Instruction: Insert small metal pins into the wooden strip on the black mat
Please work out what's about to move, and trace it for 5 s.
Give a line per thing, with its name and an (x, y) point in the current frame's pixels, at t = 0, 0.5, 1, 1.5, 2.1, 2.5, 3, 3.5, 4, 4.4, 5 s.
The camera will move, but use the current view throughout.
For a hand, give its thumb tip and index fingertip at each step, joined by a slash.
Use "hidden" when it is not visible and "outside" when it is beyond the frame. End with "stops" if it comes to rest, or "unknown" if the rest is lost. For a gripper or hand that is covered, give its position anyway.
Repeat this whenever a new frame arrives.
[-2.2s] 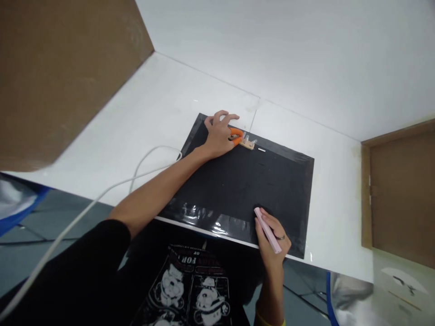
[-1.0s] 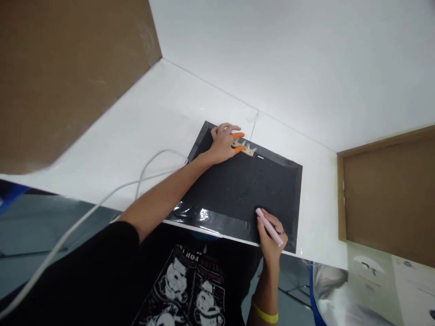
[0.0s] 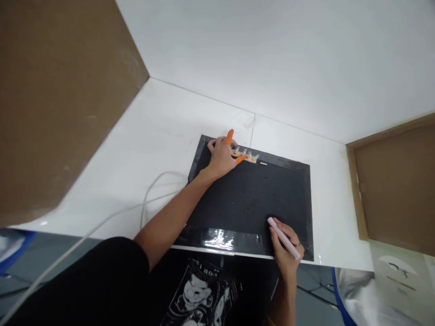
pink nail buffer block: (284, 238) (282, 236) (282, 239) (282, 240) (282, 239) (282, 241) (281, 239) (281, 239) (285, 239) (295, 225) (291, 155)
clear nail tip on a small metal pin: (249, 155) (249, 155) (249, 155) (250, 156) (254, 167) (259, 194) (258, 193) (258, 195) (260, 194) stops
left hand: (244, 155)/(236, 130) (242, 159)/(239, 135) (253, 163)/(248, 149) (253, 158)/(249, 154) (256, 170)/(253, 166) (264, 201)/(259, 190) (258, 203)/(256, 190) (258, 198)/(257, 195) (258, 197)/(258, 197) stops
right hand: (271, 231)/(276, 226) (271, 230)/(275, 226) (270, 233)/(274, 227) (271, 233)/(274, 227) (269, 232)/(275, 229) (270, 233)/(274, 229) (271, 232)/(274, 227) (269, 232)/(273, 228) (271, 232)/(276, 228) (279, 218)/(285, 213) (280, 154)/(285, 151)

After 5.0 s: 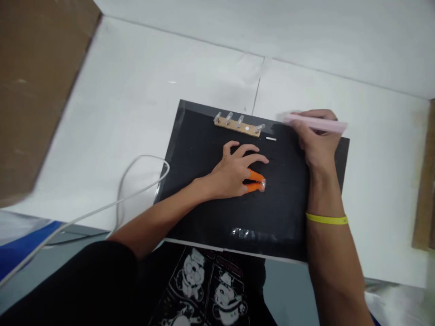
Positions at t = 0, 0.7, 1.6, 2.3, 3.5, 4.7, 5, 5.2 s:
pink nail buffer block: (315, 123) (335, 123) (350, 106) (343, 103) (342, 103) (337, 104) stops
clear nail tip on a small metal pin: (263, 184) (306, 180) (339, 154) (339, 153) (336, 157) stops
left hand: (261, 186)/(261, 183) (302, 177)/(304, 174) (331, 156)/(330, 153) (334, 158)/(328, 155) (328, 160)/(328, 155) (327, 159)/(330, 153) stops
right hand: (295, 123)/(304, 118) (314, 122)/(323, 117) (331, 103)/(343, 101) (321, 99)/(334, 98) (320, 97)/(329, 99) (315, 99)/(326, 100) stops

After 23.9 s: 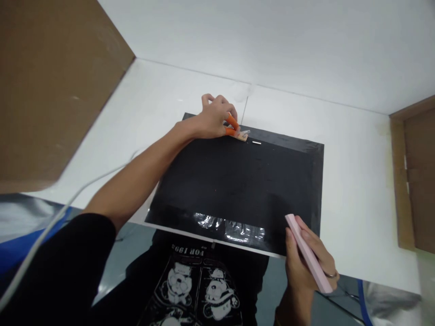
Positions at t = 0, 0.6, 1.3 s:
pink nail buffer block: (308, 253) (301, 250) (295, 248)

